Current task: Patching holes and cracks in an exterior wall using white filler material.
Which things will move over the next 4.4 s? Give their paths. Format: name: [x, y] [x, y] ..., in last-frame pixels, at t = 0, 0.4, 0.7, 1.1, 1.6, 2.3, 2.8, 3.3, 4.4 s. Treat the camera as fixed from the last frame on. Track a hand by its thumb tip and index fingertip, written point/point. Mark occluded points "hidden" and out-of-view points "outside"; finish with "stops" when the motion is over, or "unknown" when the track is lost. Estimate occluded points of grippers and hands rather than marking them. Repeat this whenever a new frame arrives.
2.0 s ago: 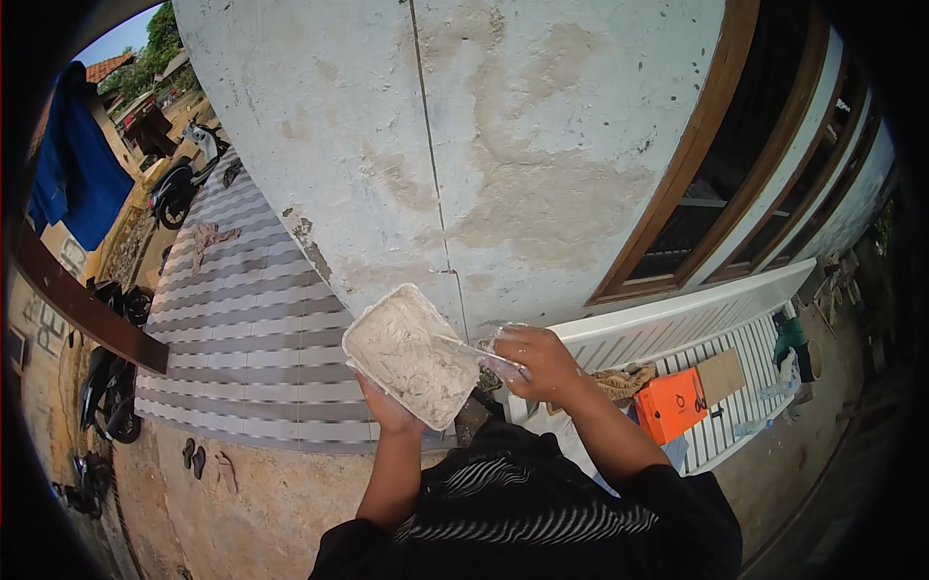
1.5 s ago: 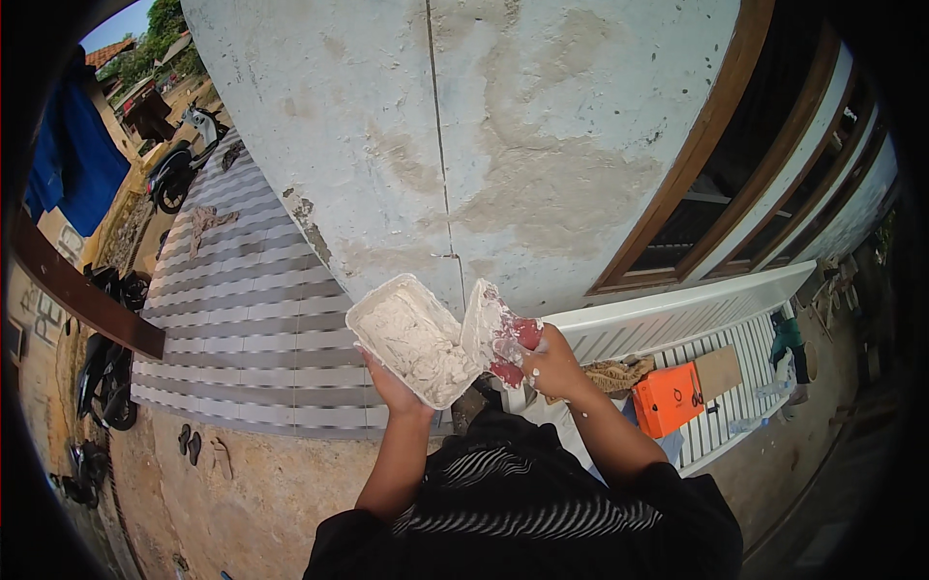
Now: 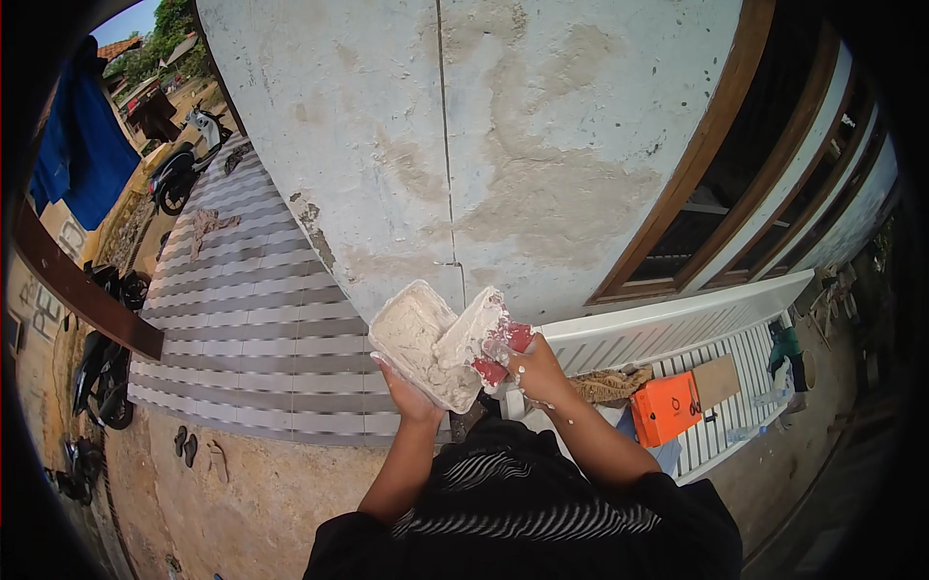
white plastic tub of filler: [424, 345] [406, 350] [394, 347] [402, 347] [403, 354] [406, 345] [414, 336] [427, 332] [414, 340]
red putty scraper: [483, 339] [469, 349] [459, 363] [456, 373] [518, 304] [635, 204] [625, 227] [595, 217] [613, 233]
left hand: [372, 354]/[402, 317] [360, 358]/[387, 318] [347, 367]/[366, 321] [352, 381]/[374, 330] [352, 369]/[376, 328] [357, 353]/[380, 320] [369, 339]/[392, 310] [383, 331]/[407, 305] [368, 342]/[391, 315]
right hand: [488, 347]/[482, 339] [473, 363]/[469, 353] [465, 379]/[459, 366] [464, 378]/[453, 371] [534, 307]/[521, 301] [621, 219]/[627, 212] [613, 246]/[618, 238] [592, 239]/[595, 235] [598, 249]/[603, 247]

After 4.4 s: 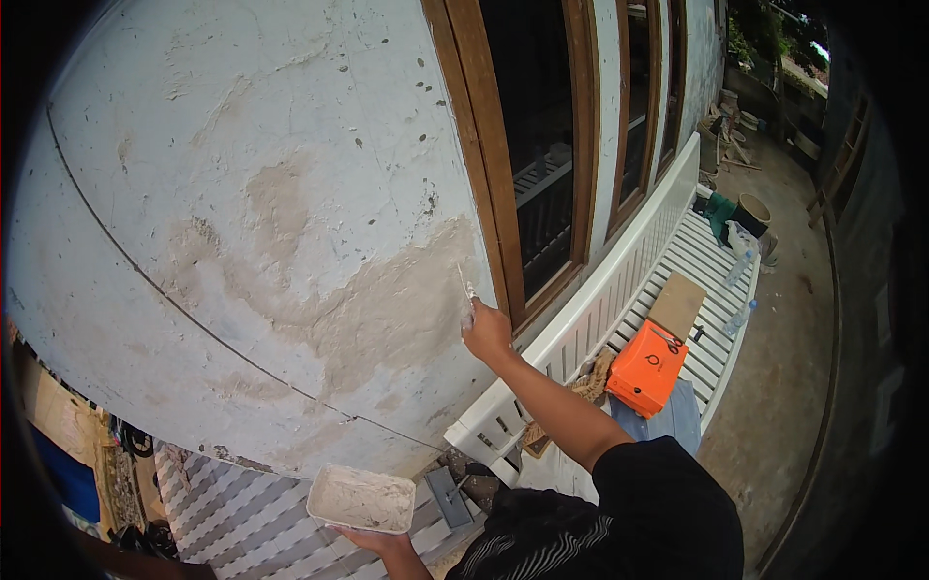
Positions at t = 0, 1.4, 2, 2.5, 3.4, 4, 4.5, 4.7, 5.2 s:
white plastic tub of filler: [361, 499] [360, 511] [356, 511] [344, 527] [338, 524] [375, 515] [362, 517] [389, 509] [391, 513]
red putty scraper: [469, 291] [474, 256] [396, 386] [341, 482] [378, 479] [362, 468] [362, 484] [356, 470] [348, 480]
left hand: [327, 523]/[332, 490] [328, 535]/[330, 500] [321, 538]/[322, 499] [311, 556]/[302, 515] [316, 567]/[302, 518] [339, 546]/[338, 501] [335, 551]/[331, 508] [352, 539]/[355, 499] [345, 530]/[356, 493]
right hand: [464, 318]/[469, 311] [467, 287]/[469, 277] [402, 389]/[397, 381] [361, 489]/[357, 480] [396, 485]/[392, 477] [372, 469]/[367, 462] [385, 493]/[385, 484] [373, 482]/[374, 472] [368, 487]/[362, 473]

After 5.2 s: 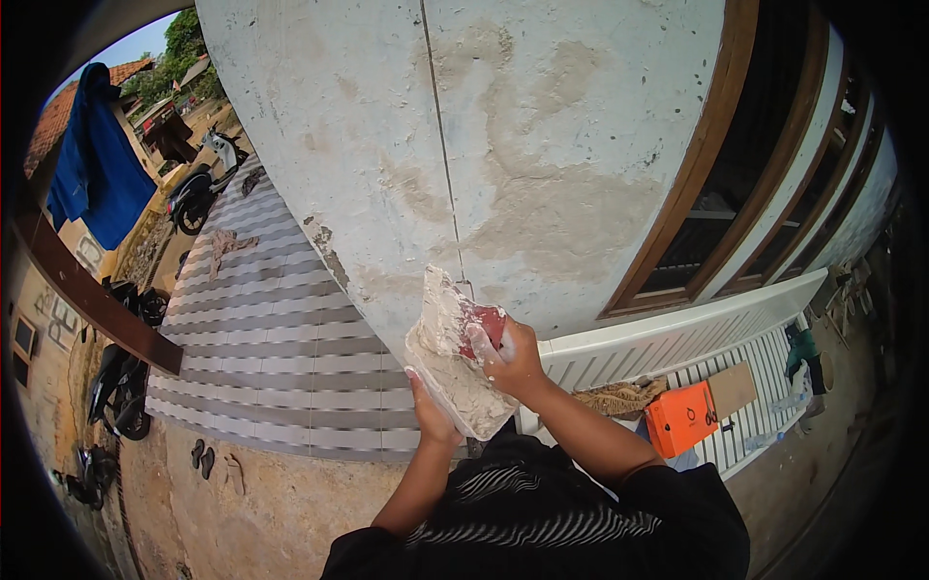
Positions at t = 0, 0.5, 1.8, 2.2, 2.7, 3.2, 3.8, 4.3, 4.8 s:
white plastic tub of filler: [459, 377] [443, 370] [449, 352] [456, 350] [445, 353] [429, 360] [416, 371] stops
red putty scraper: [459, 319] [569, 285] [617, 237] [637, 258] [622, 265] [541, 275] [580, 272] [610, 258] [576, 266]
left hand: [407, 368]/[436, 342] [393, 363]/[423, 337] [410, 339]/[436, 323] [416, 337]/[443, 321] [404, 342]/[431, 325] [388, 351]/[412, 332] [373, 367]/[396, 346] [375, 366]/[401, 344] unknown
right hand: [475, 335]/[476, 321] [583, 292]/[575, 278] [599, 249]/[621, 242] [618, 261]/[633, 255] [600, 276]/[614, 268] [545, 290]/[548, 279] [597, 267]/[585, 263] [621, 262]/[611, 255] [585, 254]/[575, 250]

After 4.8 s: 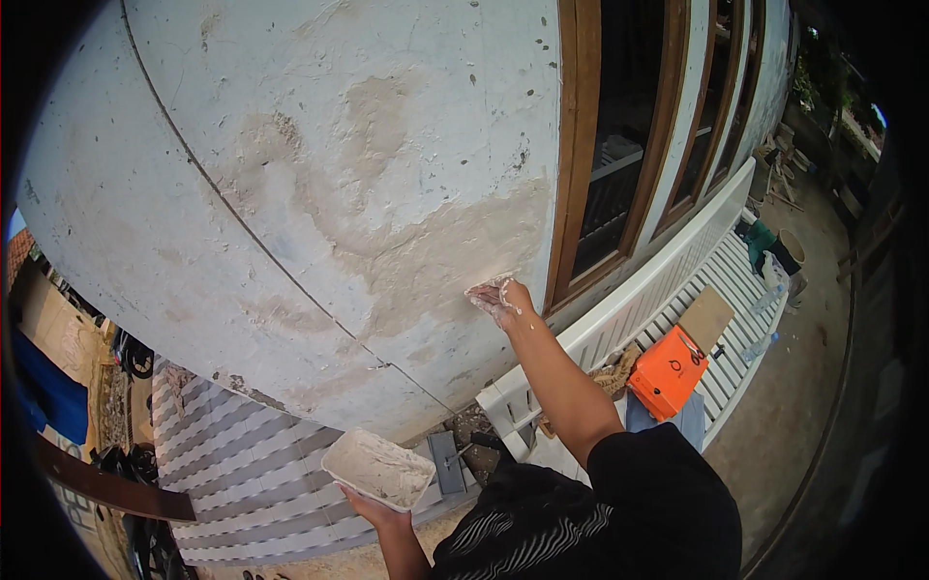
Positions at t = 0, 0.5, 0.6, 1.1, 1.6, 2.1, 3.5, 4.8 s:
white plastic tub of filler: [380, 471] [379, 473] [379, 473] [368, 484] [361, 492] [391, 485] [372, 492] [359, 492]
red putty scraper: [491, 296] [505, 292] [458, 302] [529, 300] [412, 383] [413, 455] [393, 464] [387, 457]
right hand: [495, 281]/[483, 281] [497, 301]/[495, 299] [453, 318]/[456, 314] [508, 316]/[509, 311] [422, 389]/[413, 377] [425, 451]/[421, 436] [419, 435]/[411, 425] [402, 466]/[405, 456]

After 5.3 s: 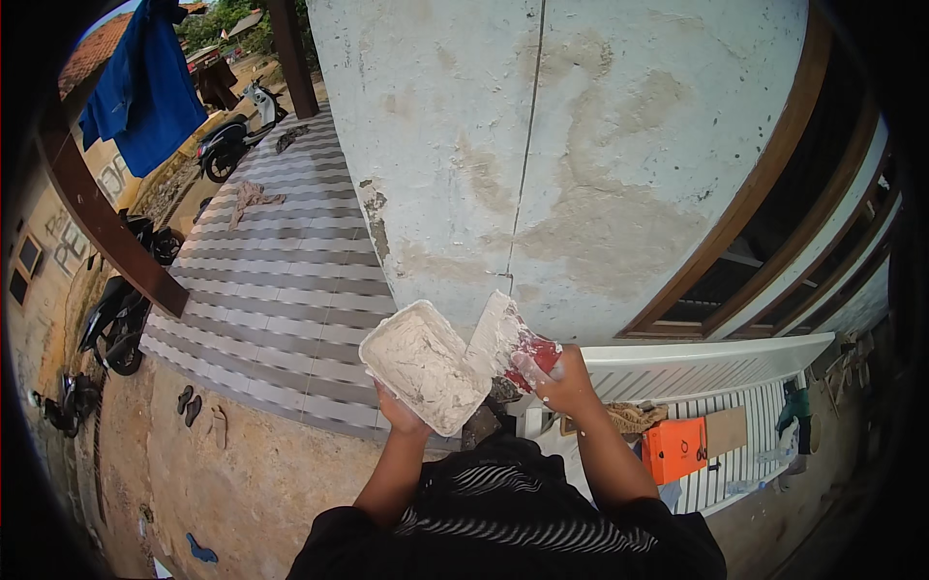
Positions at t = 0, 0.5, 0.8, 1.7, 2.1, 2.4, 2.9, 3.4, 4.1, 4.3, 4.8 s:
white plastic tub of filler: [425, 368] [404, 366] [405, 366] [415, 368] [408, 372] [407, 374] [415, 369] [412, 360] [416, 363] [405, 367] [420, 372]
red putty scraper: [509, 344] [484, 358] [487, 361] [479, 352] [472, 364] [479, 359] [481, 355] [480, 354] [476, 364] [492, 353] [482, 386]
left hand: [368, 371]/[398, 332] [352, 384]/[376, 337] [354, 387]/[375, 341] [363, 376]/[389, 332] [358, 379]/[387, 339] [356, 378]/[385, 339] [366, 374]/[390, 335] [362, 372]/[383, 332] [364, 368]/[388, 331] [363, 371]/[386, 334] [368, 388]/[388, 346]
right hand: [516, 359]/[516, 359] [487, 371]/[486, 371] [490, 373]/[487, 370] [487, 364]/[485, 357] [477, 381]/[480, 374] [487, 374]/[490, 372] [495, 372]/[494, 368] [490, 366]/[484, 353] [489, 369]/[483, 359] [494, 371]/[489, 367] [487, 389]/[476, 384]

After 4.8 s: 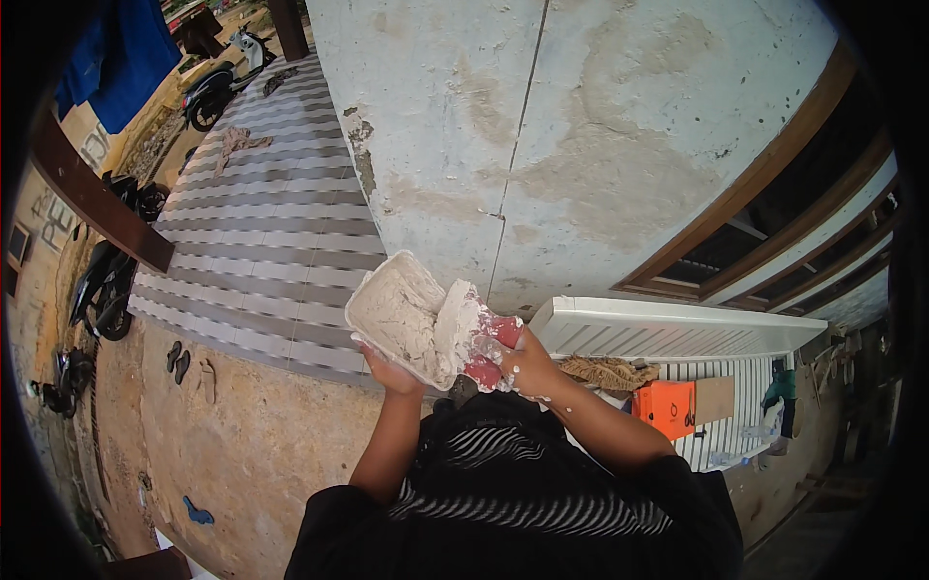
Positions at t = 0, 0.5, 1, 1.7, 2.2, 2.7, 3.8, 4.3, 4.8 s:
white plastic tub of filler: [406, 319] [383, 323] hidden hidden [384, 341] [393, 331] [412, 319] [414, 316] [392, 311]
red putty scraper: [475, 336] [477, 338] [466, 352] [464, 355] [460, 351] [464, 339] [479, 337] [506, 306] [614, 170]
right hand: [479, 340]/[468, 334] [486, 361]/[481, 348] [475, 378]/[469, 358] [477, 352]/[466, 339] [475, 348]/[462, 336] [470, 350]/[460, 337] [486, 352]/[474, 336] [523, 306]/[511, 290] [601, 179]/[619, 172]

